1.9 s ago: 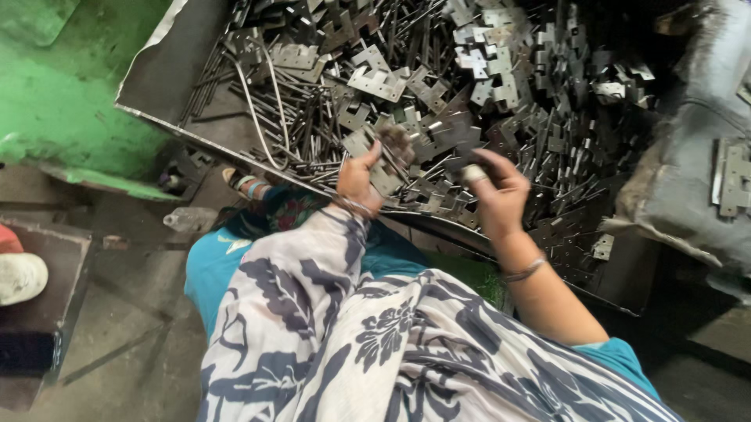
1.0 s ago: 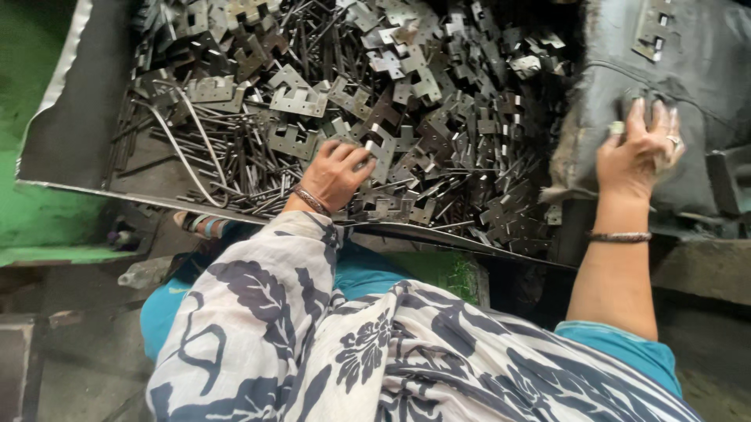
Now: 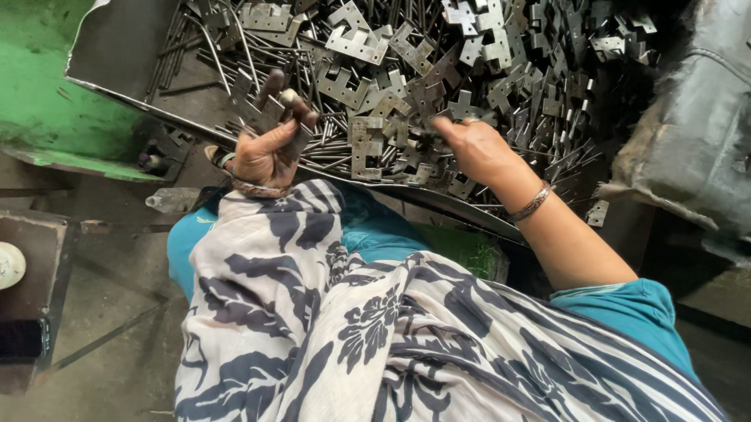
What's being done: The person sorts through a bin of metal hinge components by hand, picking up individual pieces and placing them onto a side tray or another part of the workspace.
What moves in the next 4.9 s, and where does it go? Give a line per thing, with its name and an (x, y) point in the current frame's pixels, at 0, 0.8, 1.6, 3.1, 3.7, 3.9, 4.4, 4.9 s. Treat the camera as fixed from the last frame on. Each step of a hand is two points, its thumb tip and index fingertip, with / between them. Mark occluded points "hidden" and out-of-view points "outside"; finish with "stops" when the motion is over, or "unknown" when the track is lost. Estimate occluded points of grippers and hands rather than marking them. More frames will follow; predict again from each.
steel hinge leaf: (268, 115) (295, 157) outside outside outside outside hidden hidden
steel hinge leaf: (432, 117) (466, 111) outside hidden outside outside hidden hidden
steel hinge leaf: hidden hidden (373, 126) (315, 104) (493, 103) (677, 57) (729, 112) (729, 112)
steel hinge leaf: hidden hidden hidden (508, 87) (505, 100) (694, 56) (739, 112) hidden
steel hinge leaf: hidden hidden hidden hidden hidden (392, 123) (304, 106) (393, 149)
left hand: (290, 126)/(280, 90) (324, 125)/(342, 118) (371, 159)/(364, 107) (319, 74)/(332, 75) (385, 151)/(396, 132) (375, 152)/(378, 145) (290, 84)/(320, 87) (405, 159)/(382, 152)
right hand: (468, 143)/(437, 118) (470, 140)/(471, 115) outside (512, 103)/(521, 70) (520, 111)/(521, 77) (691, 79)/(717, 37) (535, 89)/(548, 65) (445, 109)/(449, 92)

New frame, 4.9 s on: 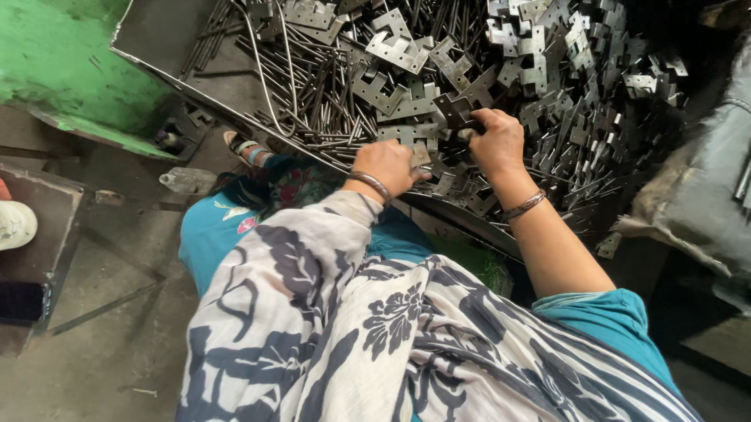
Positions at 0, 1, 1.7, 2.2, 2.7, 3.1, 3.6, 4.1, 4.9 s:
steel hinge leaf: (415, 164) (444, 122) (728, 140) stops
steel hinge leaf: (455, 117) (467, 116) (742, 143) stops
steel hinge leaf: hidden hidden (411, 104) (354, 85) (405, 136) (396, 128) (695, 118) outside outside
steel hinge leaf: hidden hidden (549, 110) (544, 103) (551, 124) (461, 119) (710, 112) outside outside
steel hinge leaf: hidden hidden hidden hidden hidden hidden hidden (447, 93) (387, 130)
left hand: (423, 175)/(401, 165) (446, 123)/(452, 123) (415, 134)/(409, 125) (358, 121)/(366, 80) (381, 145)/(392, 120) (418, 122)/(430, 112) (434, 125)/(413, 90) (447, 116)/(434, 88) (378, 158)/(366, 140)
right hand: (467, 133)/(473, 117) (470, 142)/(468, 107) (520, 133)/(545, 100) (553, 108)/(556, 93) (567, 147)/(573, 120) (473, 155)/(471, 117) (699, 134)/(717, 105) (675, 141)/(699, 132) (472, 195)/(468, 172)

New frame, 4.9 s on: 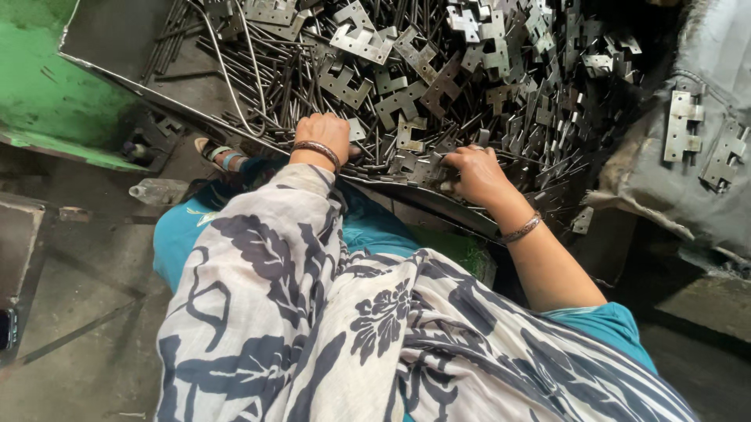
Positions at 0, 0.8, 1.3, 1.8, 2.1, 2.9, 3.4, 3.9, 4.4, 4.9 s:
steel hinge leaf: (354, 129) (328, 126) (356, 143) (427, 144) (740, 111) (732, 151) (732, 151) hidden hidden hidden
steel hinge leaf: hidden (507, 152) (548, 103) (444, 152) outside (742, 154) (742, 154) hidden hidden hidden
steel hinge leaf: hidden hidden hidden hidden hidden hidden hidden (390, 125) (384, 147) (561, 132)
steel hinge leaf: hidden hidden hidden hidden hidden (463, 158) (544, 121) (428, 149) (458, 144) (570, 127)
left hand: (352, 155)/(338, 137) (338, 104)/(348, 112) (361, 116)/(373, 107) (403, 121)/(438, 135) (385, 139)/(397, 116) (376, 122)/(361, 71) (383, 130)/(362, 81) (383, 115)/(378, 110) (361, 101)/(382, 107) (377, 83)/(338, 47)
right hand: (449, 187)/(444, 165) (512, 163)/(500, 146) (559, 83)/(550, 80) (444, 165)/(442, 120) (711, 135)/(748, 102) (484, 156)/(474, 144) (527, 132)/(519, 120) (453, 164)/(437, 148) (456, 173)/(462, 140) (580, 124)/(570, 98)

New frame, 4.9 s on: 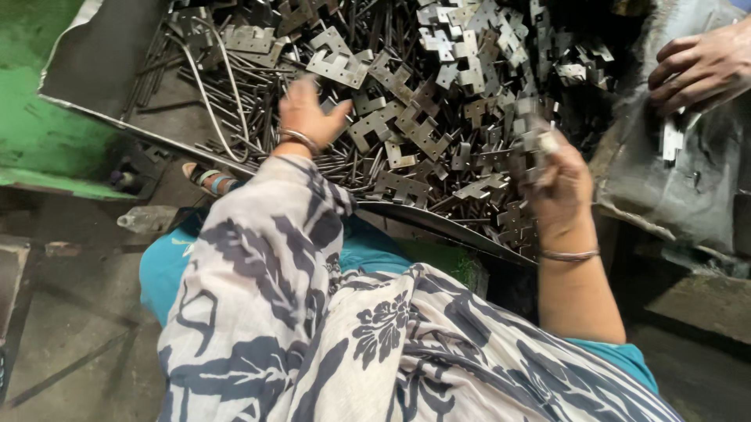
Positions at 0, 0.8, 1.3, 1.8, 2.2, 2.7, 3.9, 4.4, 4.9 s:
steel hinge leaf: (527, 149) (680, 156) (680, 156) (680, 156) (680, 156) (680, 156) hidden hidden hidden
steel hinge leaf: (535, 143) (689, 157) (689, 157) (689, 157) (689, 157) (689, 157) hidden hidden hidden
steel hinge leaf: hidden (319, 101) (359, 158) (282, 122) (395, 134) (523, 120) (663, 148) hidden hidden
steel hinge leaf: hidden (489, 152) (495, 162) (480, 135) (406, 136) (536, 118) (673, 150) hidden hidden
steel hinge leaf: hidden hidden hidden hidden hidden hidden (329, 153) (291, 120) (360, 165)
steel hinge leaf: hidden hidden hidden hidden hidden hidden (477, 132) (465, 151) (381, 163)
left hand: (353, 108)/(314, 75) (354, 123)/(356, 114) (351, 174)/(346, 169) (291, 97)/(297, 97) (391, 128)/(410, 135) (376, 116)/(371, 106) (314, 149)/(317, 154) (298, 90)/(310, 92) (363, 146)/(386, 137)
right hand: (542, 140)/(533, 116) (497, 165)/(494, 144) (507, 171)/(505, 157) (486, 151)/(493, 118) (413, 173)/(415, 133) (538, 147)/(543, 117) (489, 147)/(490, 129) (481, 163)/(485, 154) (389, 182)/(393, 161)

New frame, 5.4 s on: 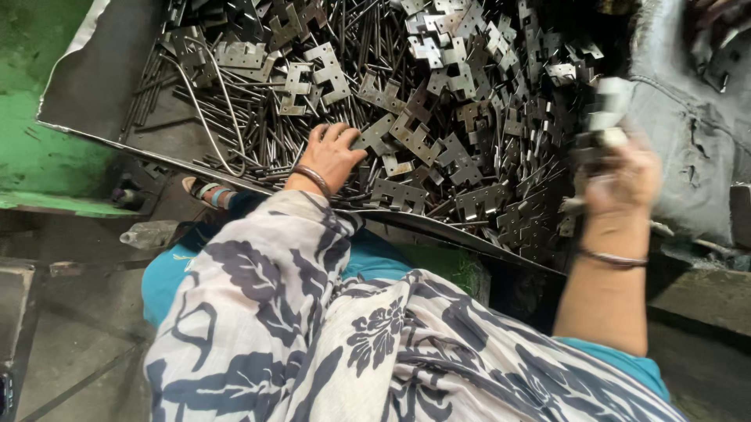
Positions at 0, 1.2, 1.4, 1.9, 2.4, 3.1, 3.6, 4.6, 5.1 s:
steel hinge leaf: hidden hidden (300, 168) (254, 162) (353, 194) (609, 134) (655, 149) hidden hidden
steel hinge leaf: hidden (410, 131) (336, 164) (399, 140) (421, 189) (620, 127) (665, 150) hidden hidden
steel hinge leaf: hidden hidden hidden hidden hidden (387, 125) (394, 123) (310, 122) (390, 147)
steel hinge leaf: hidden hidden hidden hidden hidden hidden (485, 157) (479, 174) (404, 156)
left hand: (346, 156)/(363, 149) (312, 166)/(311, 161) (307, 168)/(300, 163) (241, 128)/(248, 126) (356, 166)/(368, 163) (413, 143)/(380, 124) (394, 143)/(388, 128) (326, 134)/(327, 130) (379, 136)/(403, 140)
right hand: (612, 141)/(616, 109) (414, 129)/(415, 100) (369, 162)/(338, 152) (408, 166)/(403, 144) (426, 185)/(414, 181) (621, 147)/(635, 122) (474, 171)/(491, 146) (491, 174)/(482, 157) (409, 187)/(399, 132)

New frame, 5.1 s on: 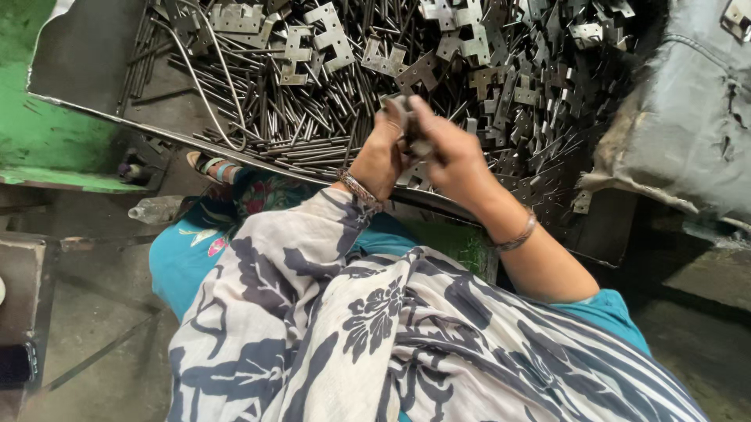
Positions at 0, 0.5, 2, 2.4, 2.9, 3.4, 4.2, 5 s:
steel hinge leaf: (399, 120) (747, 72) hidden hidden hidden hidden hidden hidden
steel hinge leaf: (413, 129) (750, 72) hidden hidden hidden hidden hidden hidden
steel hinge leaf: hidden hidden (357, 113) (369, 123) (383, 142) (719, 59) (721, 100) hidden
steel hinge leaf: hidden hidden (558, 102) (518, 114) (404, 132) (733, 52) (733, 102) hidden
steel hinge leaf: hidden hidden hidden hidden hidden hidden (401, 118) (410, 146)
steel hinge leaf: hidden hidden hidden hidden hidden hidden (512, 177) (422, 156)
left hand: (386, 108)/(413, 110) (393, 146)/(388, 140) (349, 137)/(354, 108) (359, 144)/(366, 108) (359, 103)/(388, 102) (409, 178)/(403, 159) (404, 128)/(403, 117) (398, 106)/(427, 119)
right hand: (420, 162)/(407, 102) (740, 121)/outside (579, 80)/(588, 57) (530, 115)/(524, 97) (407, 153)/(407, 98) (723, 57)/outside (518, 182)/(508, 163) (429, 164)/(424, 120)

